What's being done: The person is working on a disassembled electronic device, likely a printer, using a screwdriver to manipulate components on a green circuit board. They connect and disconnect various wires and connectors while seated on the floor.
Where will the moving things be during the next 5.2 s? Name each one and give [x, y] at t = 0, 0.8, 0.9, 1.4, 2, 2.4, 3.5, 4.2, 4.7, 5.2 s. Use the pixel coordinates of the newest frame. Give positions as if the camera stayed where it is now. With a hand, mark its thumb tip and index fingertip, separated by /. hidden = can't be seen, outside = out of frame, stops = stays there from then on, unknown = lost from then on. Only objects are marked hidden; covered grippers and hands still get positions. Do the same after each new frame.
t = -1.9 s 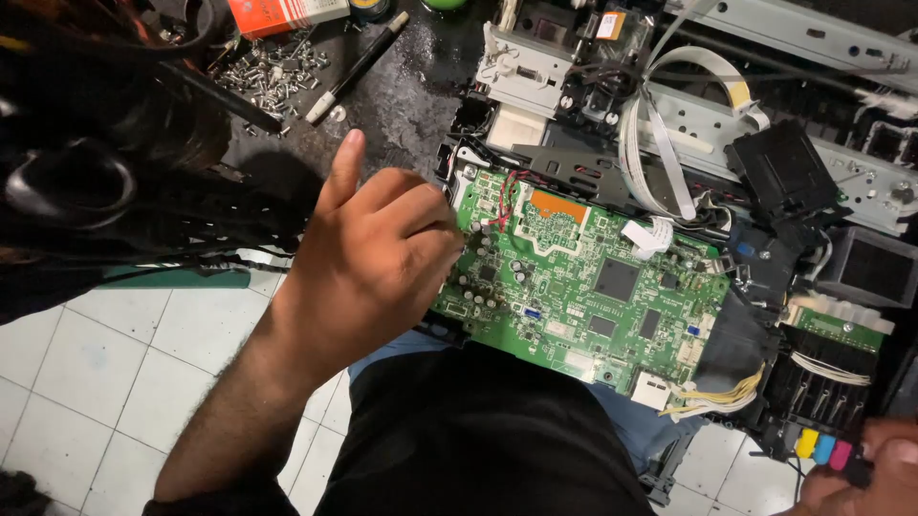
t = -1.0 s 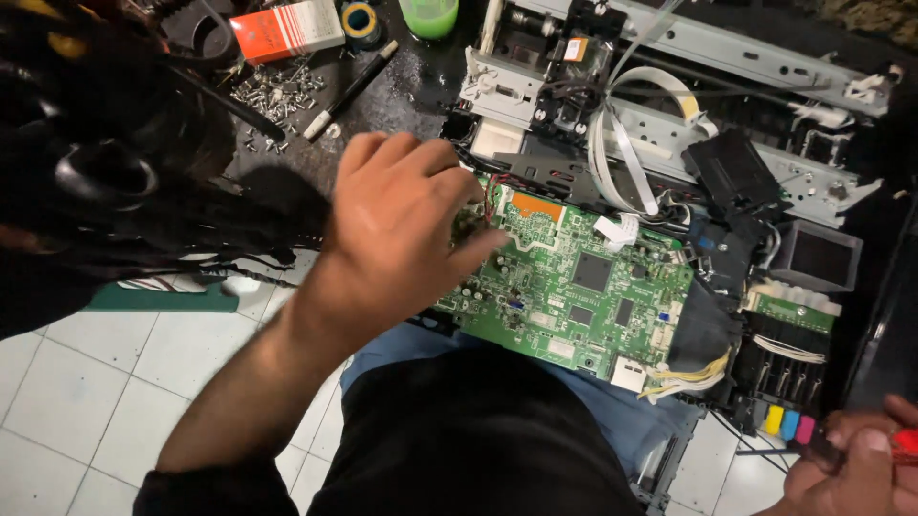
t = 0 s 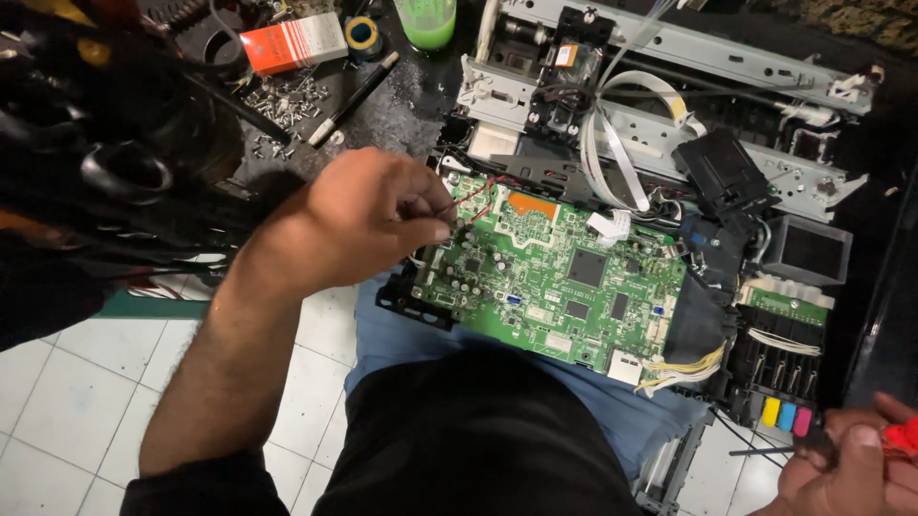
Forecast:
red-handled screwdriver: [810, 447] [796, 446] [797, 447] [796, 446] [794, 446] [794, 447] [792, 443] stops
red and black twisted wire: [470, 193] [457, 190] [459, 191] [462, 183] [455, 181] [472, 187] [474, 188] [480, 185] [479, 179] [492, 181]
left hand: [451, 230]/[449, 224] [447, 230]/[435, 225] [447, 236]/[432, 222] [442, 230]/[457, 214] [453, 228]/[435, 214] [462, 178]/[453, 187] [438, 187]/[471, 210] [467, 222]/[467, 211] [463, 201]/[457, 192] [477, 179]/[479, 187]
right hand: [862, 424]/[879, 399] [846, 423]/[860, 400] [846, 424]/[856, 400] [847, 424]/[853, 400] [839, 420]/[855, 396] [837, 422]/[855, 399] [836, 421]/[853, 398] [834, 420]/[847, 391] [826, 417]/[848, 394] [828, 414]/[837, 401]

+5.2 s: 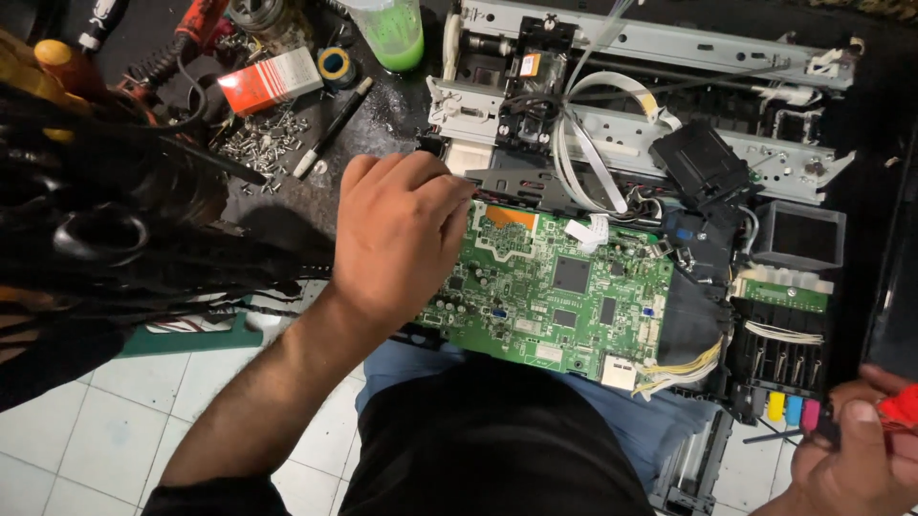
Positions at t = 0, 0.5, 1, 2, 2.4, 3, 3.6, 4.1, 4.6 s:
red-handled screwdriver: [821, 427] [821, 428] [819, 428] [818, 426] [816, 429] [820, 430] [817, 433] [848, 450] hidden
left hand: [464, 190]/[467, 198] [469, 193]/[467, 198] [452, 188]/[452, 155] [425, 205]/[470, 159] [429, 197]/[461, 179] [452, 188]/[446, 216] [426, 191]/[414, 186] [459, 188]/[418, 212] [453, 188]/[442, 203]
right hand: [858, 400]/[868, 385] [858, 403]/[862, 383] [857, 406]/[864, 378] [850, 405]/[861, 376] [852, 407]/[862, 388] [858, 405]/[863, 377] [866, 413]/[866, 382] [902, 430]/[897, 400] unknown

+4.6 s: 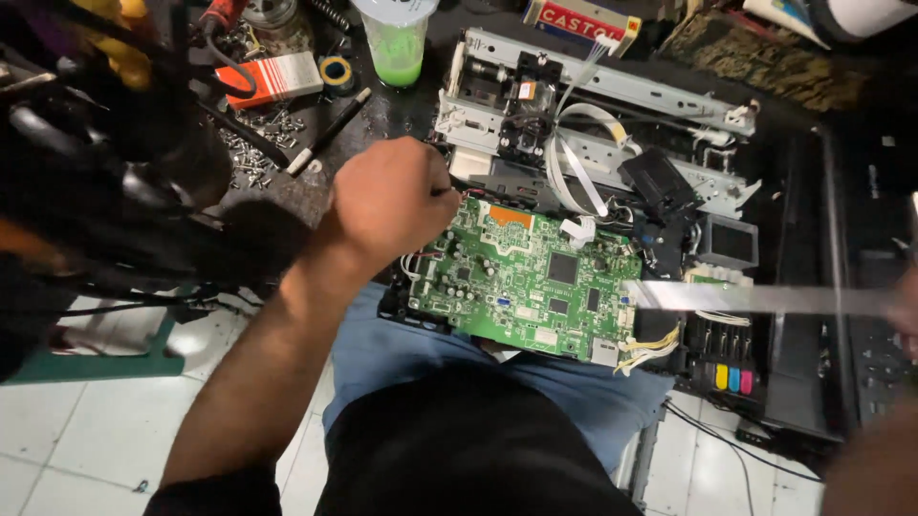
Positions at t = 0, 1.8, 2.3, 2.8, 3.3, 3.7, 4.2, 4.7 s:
red-handled screwdriver: hidden [706, 199] [823, 414] [766, 394] [753, 399] [748, 401] [742, 404] [742, 406]
left hand: [448, 199]/[436, 212] [421, 182]/[444, 188] [433, 212]/[441, 228] [457, 229]/[461, 223] [469, 238]/[461, 238] [453, 226]/[446, 237] [451, 211]/[445, 227] [449, 223]/[458, 239]

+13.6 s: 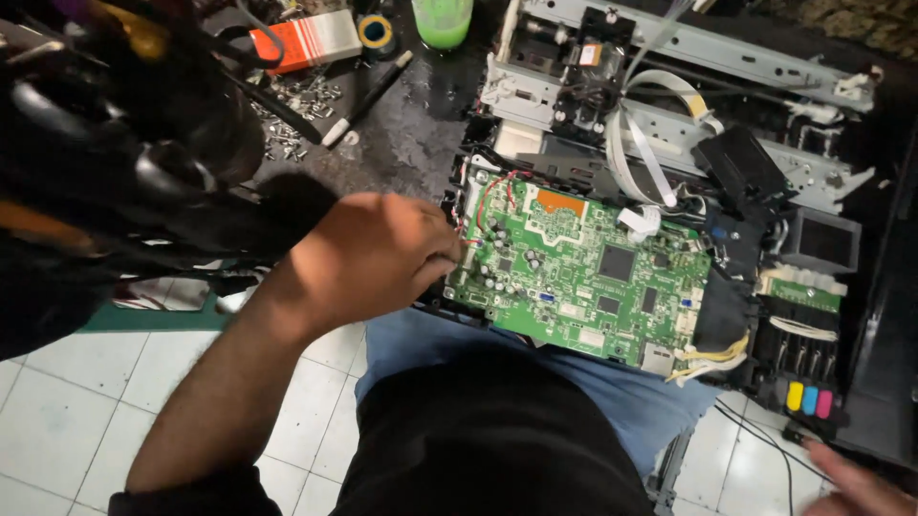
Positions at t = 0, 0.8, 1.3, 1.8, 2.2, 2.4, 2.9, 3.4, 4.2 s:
red-handled screwdriver: hidden [611, 335] [600, 326] [597, 321] [592, 327] stops
green circuit board: [588, 272] [580, 268] [570, 267] [581, 267] [583, 266] [586, 265] stops
white and red wire bundle with connector: [459, 234] [449, 250] [434, 245] [457, 249] [462, 248] [461, 232] [459, 233] [464, 240] [470, 239]
left hand: [450, 254]/[453, 254] [432, 250]/[438, 249] [427, 262]/[416, 250] [453, 253]/[460, 243] [460, 257]/[469, 250] [468, 262]/[467, 248] [469, 250]/[457, 251] [466, 242]/[455, 246] [446, 246]/[445, 275]
right hand: [796, 502]/[791, 428] [557, 344]/[574, 361] [548, 344]/[575, 365] [551, 345]/[570, 353] [557, 348]/[573, 360] [556, 350]/[574, 359] [558, 348]/[580, 362] [564, 346]/[575, 360] [558, 351]/[580, 366]

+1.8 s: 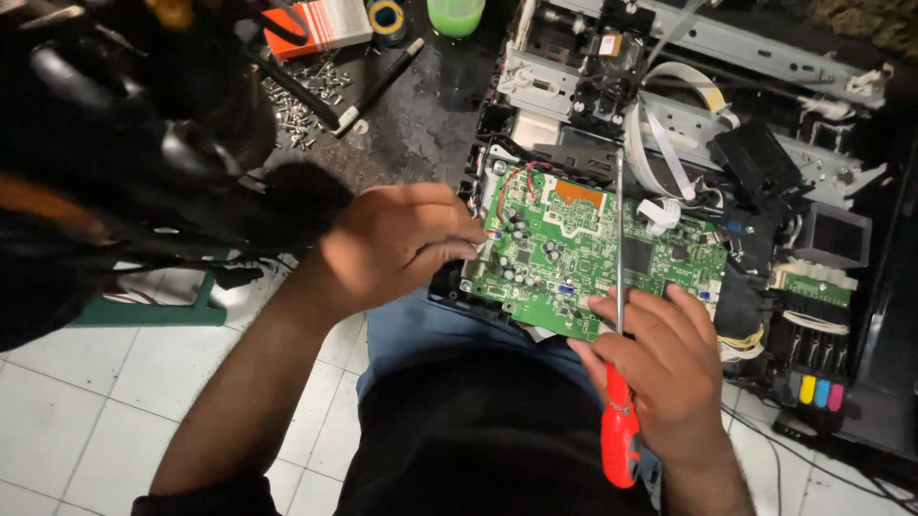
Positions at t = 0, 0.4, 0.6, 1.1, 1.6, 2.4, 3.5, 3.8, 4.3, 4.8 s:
red-handled screwdriver: [620, 318] [614, 324] [613, 321] [612, 320] [607, 324] stops
white and red wire bundle with connector: [479, 245] [482, 244] [482, 228] [481, 228] [486, 236] [494, 235] [503, 230] [499, 234] [513, 231] hidden
left hand: [474, 249]/[482, 238] [480, 253]/[489, 246] [489, 258]/[488, 244] [492, 245]/[479, 246] [488, 238]/[476, 242] [469, 241]/[468, 271] [487, 233]/[479, 274] [492, 245]/[490, 258] [476, 239]/[478, 271] [492, 230]/[492, 262]
right hand: [572, 342]/[592, 350] [577, 345]/[595, 357] [576, 347]/[595, 356] [578, 346]/[602, 359] [584, 344]/[596, 357] [579, 348]/[601, 363] [581, 352]/[603, 362] [578, 353]/[602, 364] [583, 356]/[597, 362] [592, 347]/[601, 362]

